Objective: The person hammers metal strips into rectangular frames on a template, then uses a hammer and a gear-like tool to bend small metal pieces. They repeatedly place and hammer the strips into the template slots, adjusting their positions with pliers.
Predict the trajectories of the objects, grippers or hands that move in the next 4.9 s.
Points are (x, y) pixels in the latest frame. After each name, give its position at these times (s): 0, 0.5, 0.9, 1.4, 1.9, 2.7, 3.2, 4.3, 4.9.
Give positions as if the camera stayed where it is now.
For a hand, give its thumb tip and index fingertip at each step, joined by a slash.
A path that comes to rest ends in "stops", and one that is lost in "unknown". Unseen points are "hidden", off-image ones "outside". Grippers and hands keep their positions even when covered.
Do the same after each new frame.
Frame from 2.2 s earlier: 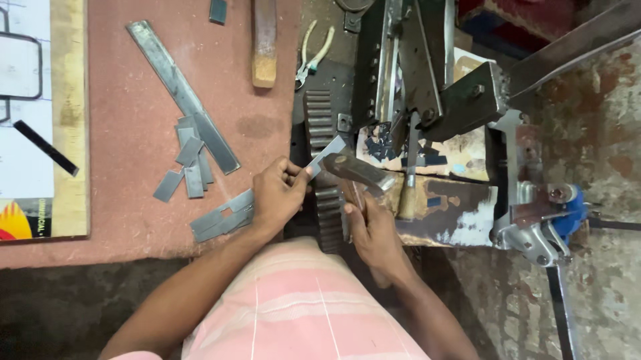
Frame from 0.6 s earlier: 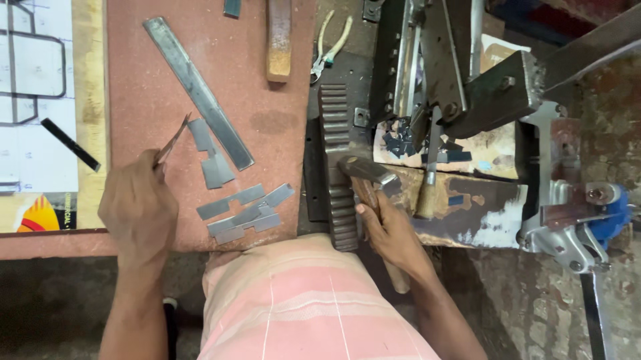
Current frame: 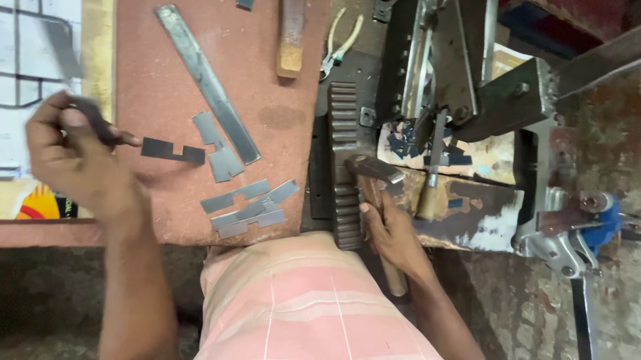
notched metal strip: (68, 65) (338, 159) (343, 159) (343, 158) (342, 155) (335, 160) (232, 201) stops
notched metal strip: (172, 151) (172, 151) (172, 151) (172, 151) (172, 151) (172, 151) (146, 136) (344, 156) (343, 152)
left hand: (75, 112)/(77, 101) (323, 166)/(325, 166) (327, 171)/(325, 172) (327, 171)/(326, 172) (329, 171)/(326, 171) (323, 170)/(319, 172) (158, 136)/(157, 113) (330, 169)/(324, 176) (328, 172)/(322, 181)
right hand: (364, 205)/(367, 203) (374, 204)/(375, 199) (361, 199)/(364, 190) (364, 195)/(366, 187) (368, 192)/(372, 189) (365, 201)/(365, 203) (361, 206)/(366, 205) (365, 199)/(366, 194) (362, 193)/(364, 185)

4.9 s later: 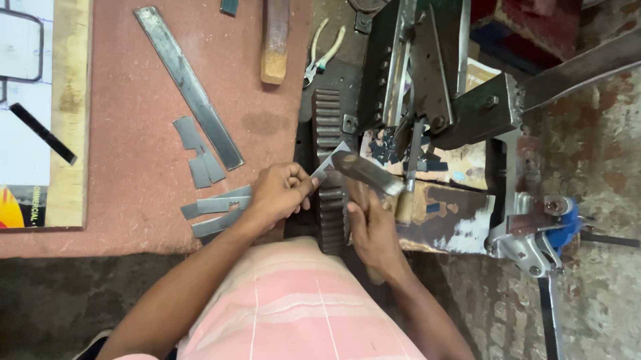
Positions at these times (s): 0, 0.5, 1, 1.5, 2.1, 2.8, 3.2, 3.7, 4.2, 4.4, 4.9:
hammer with wooden handle: (365, 206) (362, 207) (360, 219) (360, 220) (360, 220) (372, 214) (360, 212) (358, 207) (353, 204) (366, 205) (363, 203)
notched metal strip: (330, 163) (324, 166) (226, 209) stops
notched metal strip: (194, 153) (194, 153) (194, 153) (193, 162) (198, 170) (330, 158) (325, 172) (329, 158) stops
left hand: (314, 182)/(309, 191) (309, 186)/(305, 195) (183, 200)/(171, 189) (207, 178)/(189, 167) (208, 188)/(190, 177) (311, 165)/(315, 154) (317, 186)/(320, 165) (316, 176)/(309, 183) (315, 178)/(309, 184) (314, 180)/(307, 187) (317, 176)/(310, 182)
right hand: (349, 202)/(350, 194) (348, 203)/(353, 196) (348, 215)/(351, 215) (346, 216)/(353, 207) (348, 217)/(352, 212) (361, 212)/(360, 217) (350, 212)/(352, 215) (349, 208)/(351, 207) (348, 203)/(350, 195) stops

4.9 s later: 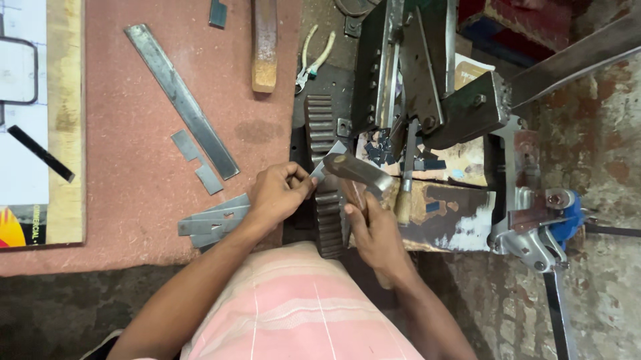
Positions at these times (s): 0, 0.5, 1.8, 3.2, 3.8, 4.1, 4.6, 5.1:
hammer with wooden handle: (361, 206) (363, 210) (359, 215) (370, 204) (374, 214) (359, 218) stops
notched metal strip: (327, 162) (329, 163) (216, 211) (216, 211) hidden hidden hidden hidden
notched metal strip: (197, 162) (197, 162) (153, 158) (326, 170) (231, 213) hidden hidden hidden
stack of notched metal strips: (214, 223) (214, 223) (214, 223) (214, 223) (214, 223) (206, 254) (199, 246) (210, 258)
left hand: (314, 181)/(307, 187) (316, 180)/(310, 185) (147, 188)/(144, 173) (314, 177)/(312, 181) (210, 226)/(209, 214) (220, 259)/(199, 210) (217, 247)/(217, 226) (219, 245)/(222, 224)
right hand: (348, 204)/(351, 199) (349, 207)/(351, 200) (347, 212)/(357, 194) (354, 200)/(357, 201) (364, 208)/(376, 192) (260, 264)/(249, 215) (240, 242)/(239, 217) (232, 254)/(247, 226)

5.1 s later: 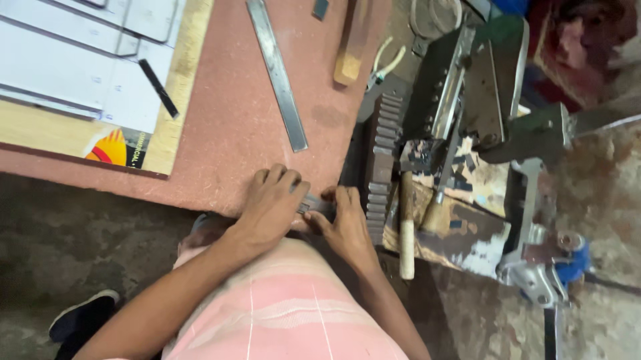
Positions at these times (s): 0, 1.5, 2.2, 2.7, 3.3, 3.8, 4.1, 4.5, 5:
long wooden block: (355, 38) (355, 38) (355, 38) (355, 38) (389, 32) outside outside outside outside
stack of notched metal strips: (312, 204) (215, 130) (184, 108) stops
notched metal strip: hidden hidden (198, 28) (129, 37) outside outside outside outside outside
left hand: (301, 201)/(308, 184) (219, 134)/(223, 117) (105, 90)/(139, 56) (90, 53)/outside (35, 18)/(33, 13) outside outside outside outside
right hand: (309, 212)/(326, 191) (241, 146)/(250, 137) (234, 79)/(231, 78) (202, 96)/(209, 82) (367, 61)/(410, 51) outside outside outside outside

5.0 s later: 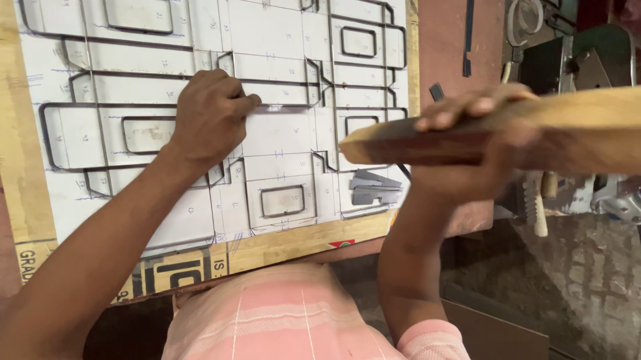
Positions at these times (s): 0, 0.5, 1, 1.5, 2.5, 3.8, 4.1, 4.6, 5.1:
long wooden block: (496, 135) (481, 139) (479, 115) (472, 126) (450, 118) (469, 85) (464, 94) (360, 80) (519, 202)
left hand: (241, 104)/(257, 103) (235, 98)/(254, 95) (237, 103)/(257, 99) (238, 102)/(256, 98) (166, 123)/(187, 101) (84, 223)/(102, 210) (83, 233)/(99, 212) (94, 228)/(105, 210) (367, 196)/(375, 183)
right hand: (542, 142)/(532, 98) (540, 167)/(492, 119) (530, 135)/(508, 93) (482, 124)/(488, 97) (433, 109)/(442, 87) (426, 65)/(466, 43) (365, 80)/(389, 61) (313, 97)/(329, 75) (499, 191)/(511, 184)

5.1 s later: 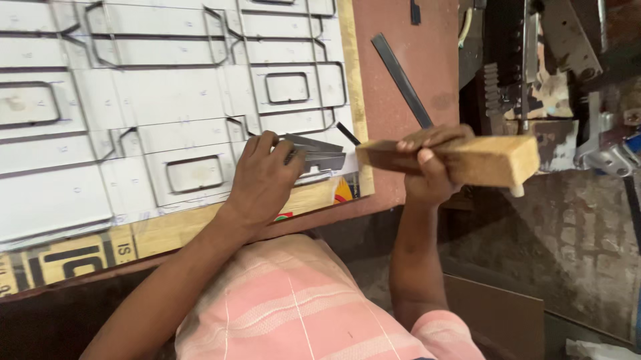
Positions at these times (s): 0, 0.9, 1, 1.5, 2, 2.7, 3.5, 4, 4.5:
long wooden block: (448, 158) (441, 151) (446, 152) (446, 150) (448, 141) (404, 152) (348, 215) (313, 223) (232, 219)
notched metal strip: hidden (322, 163) (323, 159) (292, 150) (202, 170) (141, 120) (187, 192) (184, 195) (169, 199)
left hand: (290, 169)/(298, 155) (293, 164)/(298, 161) (286, 161)/(293, 157) (258, 165)/(258, 162) (159, 181)/(153, 185) (99, 137)/(95, 134) (142, 208)/(154, 196) (149, 206)/(155, 202) (148, 209)/(156, 198)
right hand: (424, 148)/(435, 138) (410, 148)/(425, 138) (414, 147)/(428, 139) (417, 144)/(435, 132) (426, 133)/(447, 120) (381, 148)/(383, 143) (322, 213)/(321, 196) (255, 223)/(265, 207) (181, 224)/(202, 209)

